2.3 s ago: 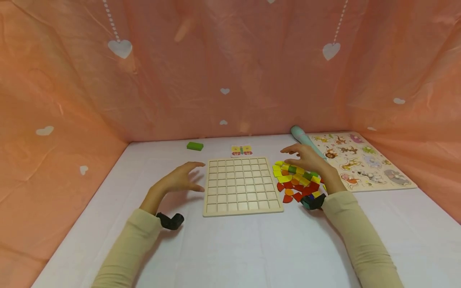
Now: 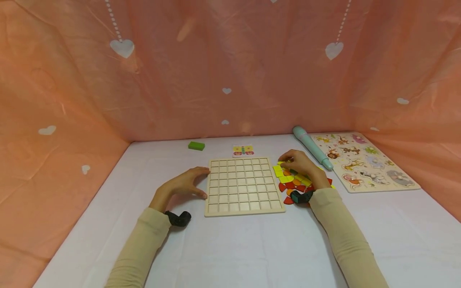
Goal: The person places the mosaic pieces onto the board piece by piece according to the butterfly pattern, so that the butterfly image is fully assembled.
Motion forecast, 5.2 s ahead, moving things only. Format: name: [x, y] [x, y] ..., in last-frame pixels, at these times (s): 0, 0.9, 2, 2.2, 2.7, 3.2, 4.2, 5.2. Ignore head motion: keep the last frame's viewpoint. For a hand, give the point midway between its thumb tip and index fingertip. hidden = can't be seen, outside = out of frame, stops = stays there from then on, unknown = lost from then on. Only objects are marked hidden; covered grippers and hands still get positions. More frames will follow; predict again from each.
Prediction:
yellow mosaic tile: [279, 163] [278, 157] [213, 167] stops
right hand: [277, 163] [274, 158] [211, 168] [211, 169] [211, 169] [225, 156] [274, 166] [273, 166]

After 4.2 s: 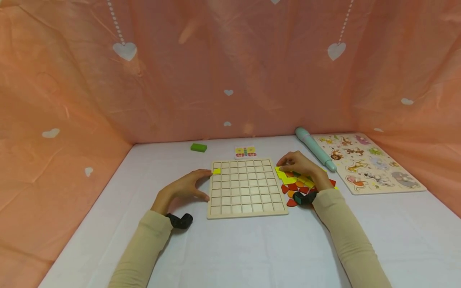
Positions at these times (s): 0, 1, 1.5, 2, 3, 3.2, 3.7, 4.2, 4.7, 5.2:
yellow square mosaic tile: [279, 169] [279, 168] [279, 167] [279, 166] [226, 167] stops
right hand: [276, 168] [276, 168] [275, 167] [275, 167] [221, 169] [221, 170] [221, 169] [223, 166] [263, 155] [286, 168]

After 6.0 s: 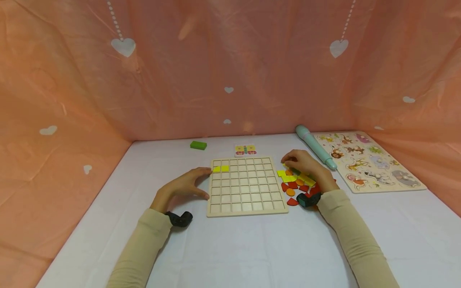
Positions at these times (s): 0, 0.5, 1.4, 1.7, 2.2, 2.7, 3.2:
yellow quarter-circle mosaic tile: [287, 166] [287, 165] [235, 156] [232, 166] stops
right hand: [281, 163] [282, 165] [230, 158] [227, 167] [228, 168] [228, 168] [255, 153]

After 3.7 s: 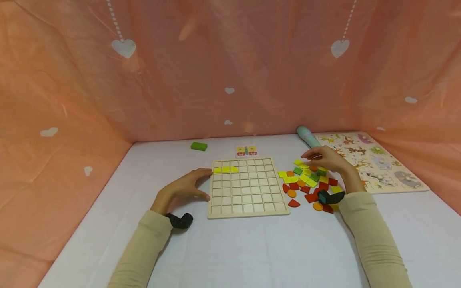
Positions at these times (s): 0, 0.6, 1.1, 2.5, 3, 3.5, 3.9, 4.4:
orange round mosaic tile: [313, 168] [311, 167] [292, 153] [242, 169] stops
right hand: [302, 161] [306, 167] [287, 154] [237, 168] [238, 169] [274, 152] [297, 159] [299, 165]

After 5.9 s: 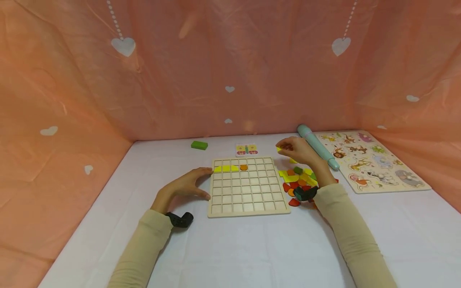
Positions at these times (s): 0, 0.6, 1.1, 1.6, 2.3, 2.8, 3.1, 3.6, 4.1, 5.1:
yellow quarter-circle mosaic tile: [279, 149] [252, 162] [251, 165] stops
yellow square mosaic tile: [295, 160] [295, 160] [295, 160] [295, 160] [295, 160] [295, 160] [292, 159] [286, 155] [260, 156] [259, 165]
right hand: [275, 150] [248, 164] [246, 168] [248, 168] [256, 158] [286, 154] [288, 160] [283, 156] [257, 156] [256, 166]

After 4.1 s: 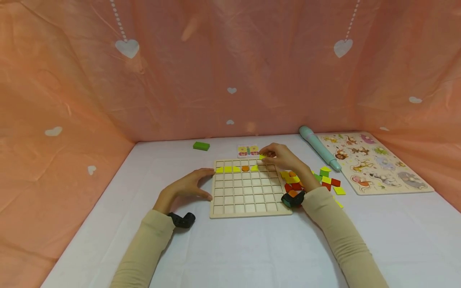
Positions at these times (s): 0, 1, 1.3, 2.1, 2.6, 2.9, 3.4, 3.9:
yellow square mosaic tile: [262, 157] [261, 166] stops
yellow mosaic tile: [326, 169] [326, 169] [326, 169] [326, 169] [326, 169] [326, 169] [323, 166] [316, 165]
right hand: [259, 157] [258, 167] [258, 168] [283, 155] [313, 158] [315, 160] [319, 162] [312, 166]

